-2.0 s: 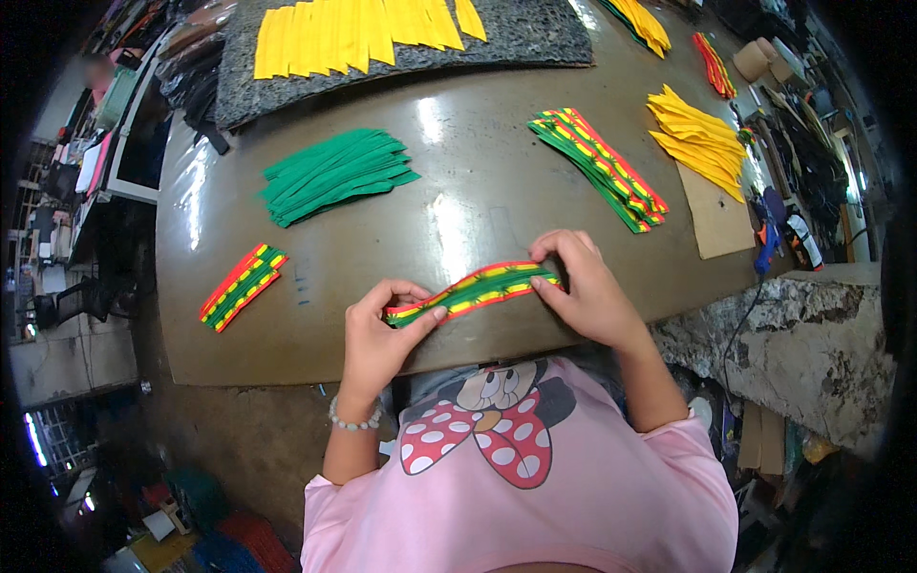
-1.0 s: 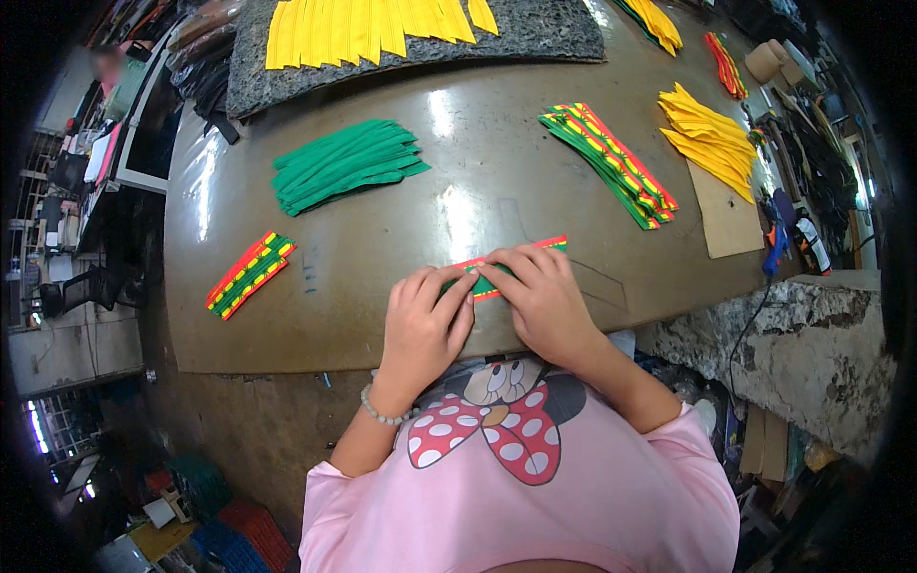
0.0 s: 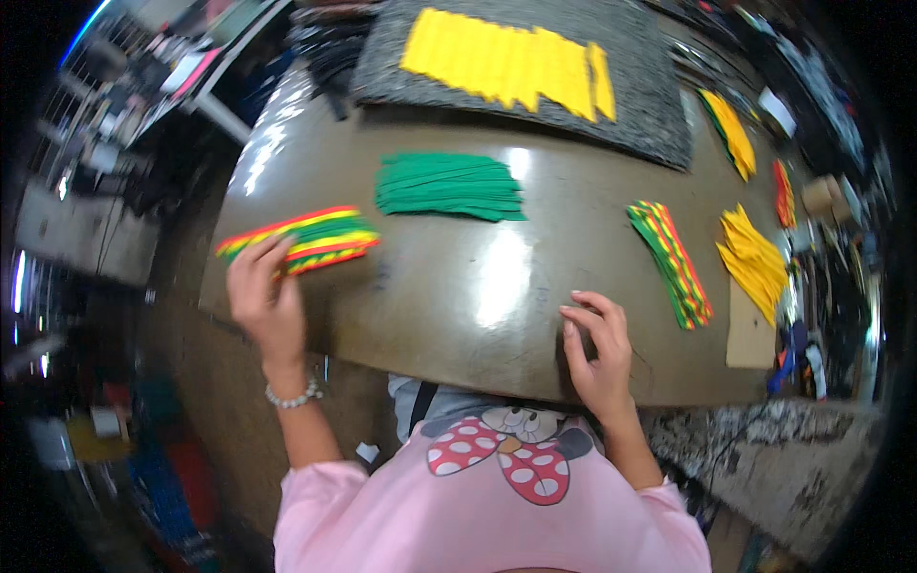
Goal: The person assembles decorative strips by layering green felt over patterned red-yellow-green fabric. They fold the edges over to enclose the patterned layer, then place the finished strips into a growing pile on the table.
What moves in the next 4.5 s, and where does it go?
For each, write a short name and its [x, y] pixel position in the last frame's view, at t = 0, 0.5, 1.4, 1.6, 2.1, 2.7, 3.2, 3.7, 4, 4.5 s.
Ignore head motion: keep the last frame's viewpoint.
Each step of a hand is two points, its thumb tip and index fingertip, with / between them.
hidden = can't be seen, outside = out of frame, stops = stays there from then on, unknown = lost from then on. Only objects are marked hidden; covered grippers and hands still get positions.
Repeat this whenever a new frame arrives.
green strip with red-yellow patterned borders: [287, 233] [296, 263] stops
green fabric strip: hidden hidden [475, 291] [487, 316] [568, 345] stops
red-yellow-green leaf-print ribbon: hidden hidden hidden hidden hidden hidden hidden [674, 219] [772, 330] [669, 346]
red-yellow-green leaf-print ribbon: hidden hidden hidden hidden hidden hidden hidden [666, 215] [764, 337] [648, 343]
red-yellow-green leaf-print ribbon: hidden hidden hidden hidden hidden hidden hidden [670, 217] [769, 333] [659, 345]
left hand: [292, 276]/[296, 255] [403, 219]/[407, 204] [475, 304]/[478, 279] [463, 284]/[460, 261] [478, 266]/[503, 261] [596, 256]/[604, 245] [632, 231]/[628, 212] [638, 218]/[635, 188] [636, 222]/[638, 207] [682, 321]/[681, 300]
right hand: [559, 338]/[557, 321] [592, 300]/[592, 287] [499, 318]/[499, 297] [523, 345]/[523, 325] [669, 280]/[679, 267] [637, 215]/[644, 219] [661, 212]/[662, 213] [684, 219]/[683, 220] [807, 337]/[807, 324] [709, 310]/[705, 303]

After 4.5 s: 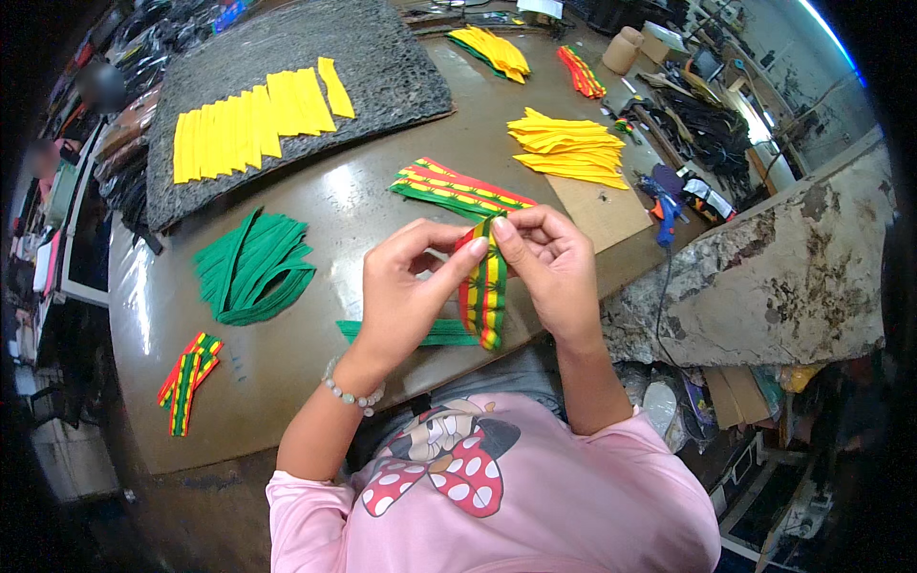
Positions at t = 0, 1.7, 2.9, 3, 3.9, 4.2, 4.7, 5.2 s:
red-yellow-green leaf-print ribbon: [483, 284] [260, 348] [454, 353] [430, 366] [414, 359] [421, 362] stops
red-yellow-green leaf-print ribbon: [490, 286] [566, 211] stops
red-yellow-green leaf-print ribbon: [487, 285] [690, 244] [472, 163] stops
left hand: [479, 253]/[470, 234] [210, 307]/[200, 283] [363, 355]/[358, 337] [371, 361]/[365, 343] [371, 367]/[366, 348] [371, 364]/[368, 347] [375, 379]/[381, 363] [374, 380]/[381, 363]
right hand: [501, 225]/[499, 220] [711, 214]/[718, 198] [446, 348]/[454, 350] [416, 366]/[427, 363] [384, 359]/[397, 359] [397, 362]/[418, 359] [424, 355]/[445, 354] [422, 353]/[441, 355]

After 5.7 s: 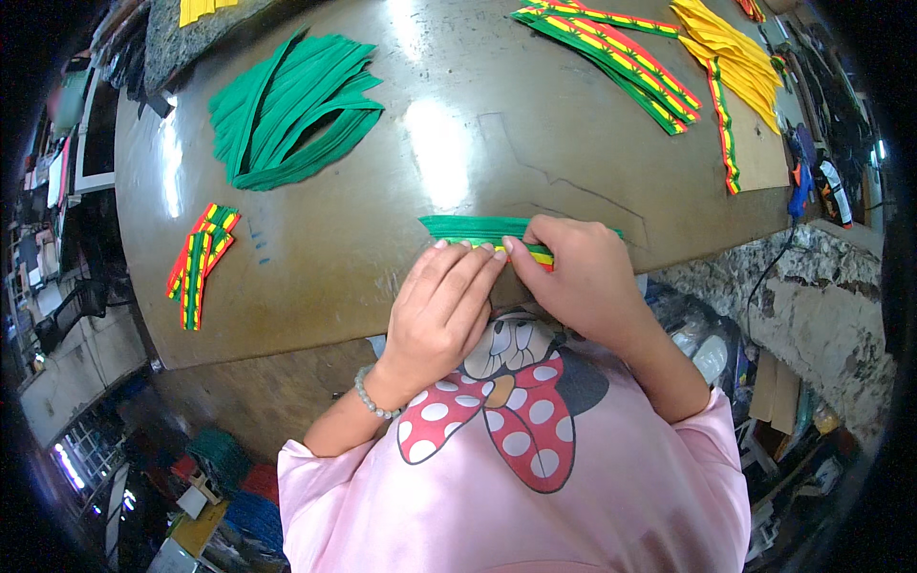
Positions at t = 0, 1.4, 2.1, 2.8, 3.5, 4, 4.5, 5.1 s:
green fabric strip: [516, 229] [523, 229] [529, 227] [523, 234] [524, 236] [556, 234] [559, 251] [555, 253]
red-yellow-green leaf-print ribbon: [533, 256] [534, 249] [538, 248] [538, 254] [535, 255] [564, 257] [563, 268] [571, 263]
left hand: [478, 293]/[491, 256] [491, 285]/[516, 244] [517, 287]/[528, 243] [513, 294]/[532, 252] [524, 302]/[542, 251] [542, 275]/[563, 232] [565, 258]/[609, 206] [568, 262]/[612, 205]
right hand: [509, 246]/[538, 254] [550, 245]/[569, 252] [547, 247]/[565, 245] [576, 246]/[592, 251] [576, 246]/[591, 248] [583, 272]/[595, 255] [594, 278]/[604, 267] [607, 229]/[619, 222]

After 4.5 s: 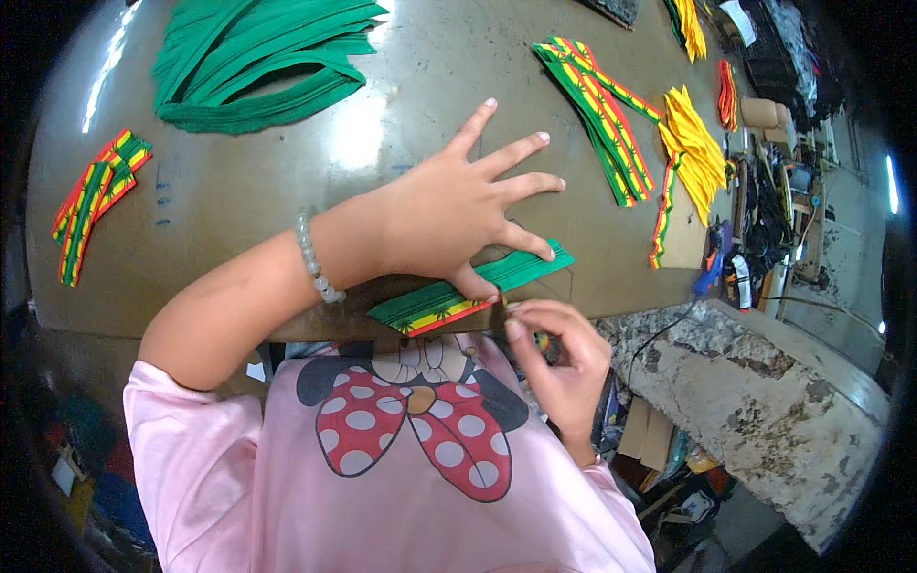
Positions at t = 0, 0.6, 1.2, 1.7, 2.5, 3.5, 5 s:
green fabric strip: [477, 282] [472, 283] [474, 283] [472, 285] [475, 281] [469, 270] [467, 260]
red-yellow-green leaf-print ribbon: [484, 302] [490, 298] [489, 298] [486, 297] [491, 296] [484, 291] [480, 280]
left hand: [486, 292]/[544, 254] [488, 297]/[546, 253] [491, 296]/[543, 253] [513, 272]/[545, 241] [509, 276]/[545, 245] [488, 275]/[542, 242] [493, 266]/[542, 233]
right hand: [515, 319]/[528, 311] [533, 273]/[546, 269] [529, 272]/[541, 271] [531, 276]/[545, 269] [548, 262]/[557, 263] [550, 262]/[560, 262] [573, 270]/[569, 239]

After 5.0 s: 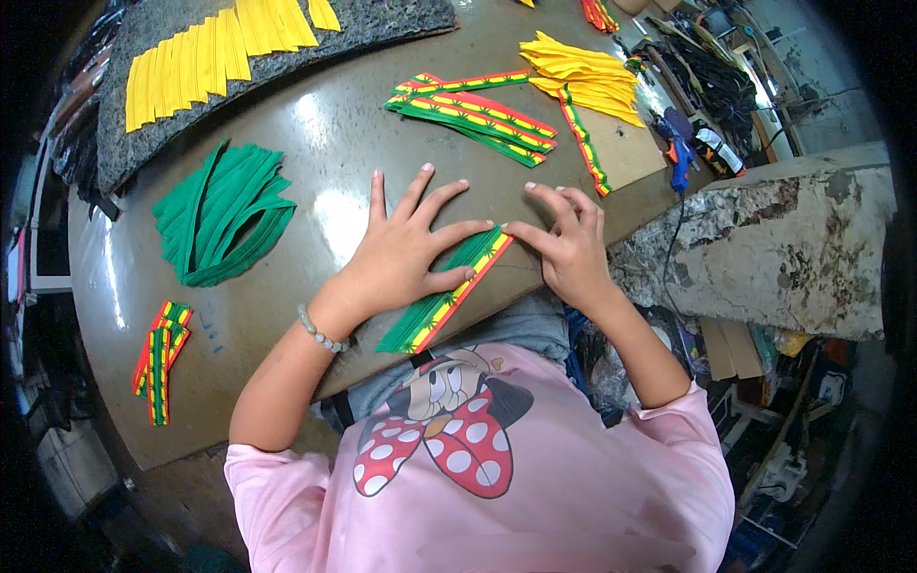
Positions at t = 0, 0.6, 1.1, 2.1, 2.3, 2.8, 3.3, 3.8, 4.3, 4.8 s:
green fabric strip: [443, 282] [443, 326] [406, 285] [385, 299] [384, 298] [389, 297] [399, 293] stops
red-yellow-green leaf-print ribbon: [461, 292] [440, 308] [393, 269] [382, 280] [383, 279] [386, 282] [394, 282] [391, 279] stops
red-yellow-green leaf-print ribbon: [585, 142] [583, 155] [464, 305] [386, 312] [386, 312] [401, 305] [410, 302] [406, 302] [409, 296] [406, 294]
left hand: [464, 276]/[484, 229] [357, 276]/[336, 285] [337, 314]/[326, 295] [354, 338]/[336, 318] [355, 338]/[338, 318] [352, 337]/[344, 319] [356, 350]/[362, 328] [382, 357]/[374, 323] [399, 348]/[385, 310] [401, 339]/[384, 305]
right hand: [538, 242]/[513, 220] [559, 101]/[571, 102] [445, 313]/[450, 302] [372, 324]/[390, 317] [369, 324]/[386, 317] [388, 315]/[413, 304] [406, 302]/[432, 291] [400, 297]/[425, 288] [417, 287]/[444, 276] [415, 279]/[444, 273]

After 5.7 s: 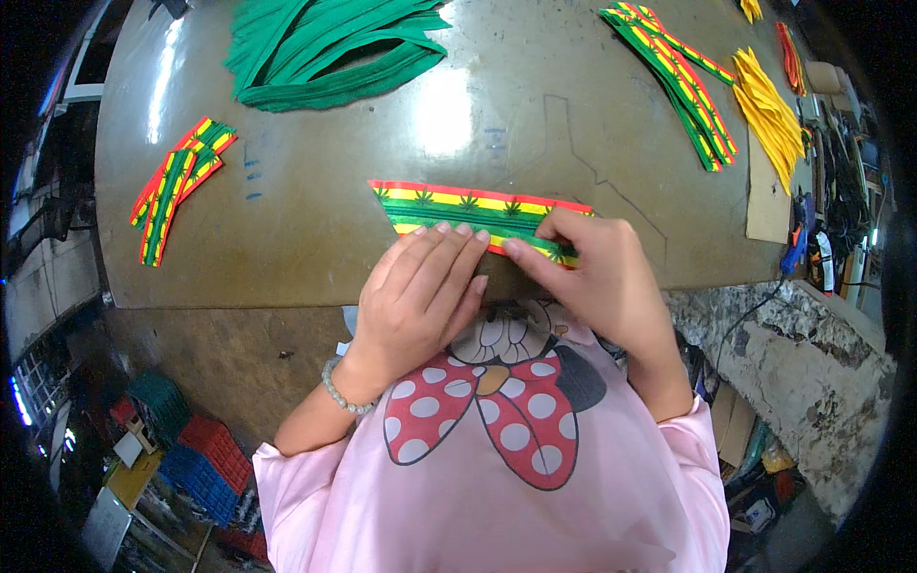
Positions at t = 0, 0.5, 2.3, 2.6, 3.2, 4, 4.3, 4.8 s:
left hand: [474, 277]/[482, 234] [484, 287]/[489, 237] [537, 289]/[533, 235] [527, 293]/[541, 239] [523, 292]/[541, 243] [498, 278]/[511, 234] [489, 256]/[495, 229] [545, 242]/[566, 220]
right hand: [516, 242]/[549, 243] [538, 240]/[564, 249] [559, 234]/[579, 246] [579, 243]/[594, 260] [583, 239]/[598, 259] [556, 283]/[562, 241] [589, 269]/[599, 236] [583, 262]/[597, 234]

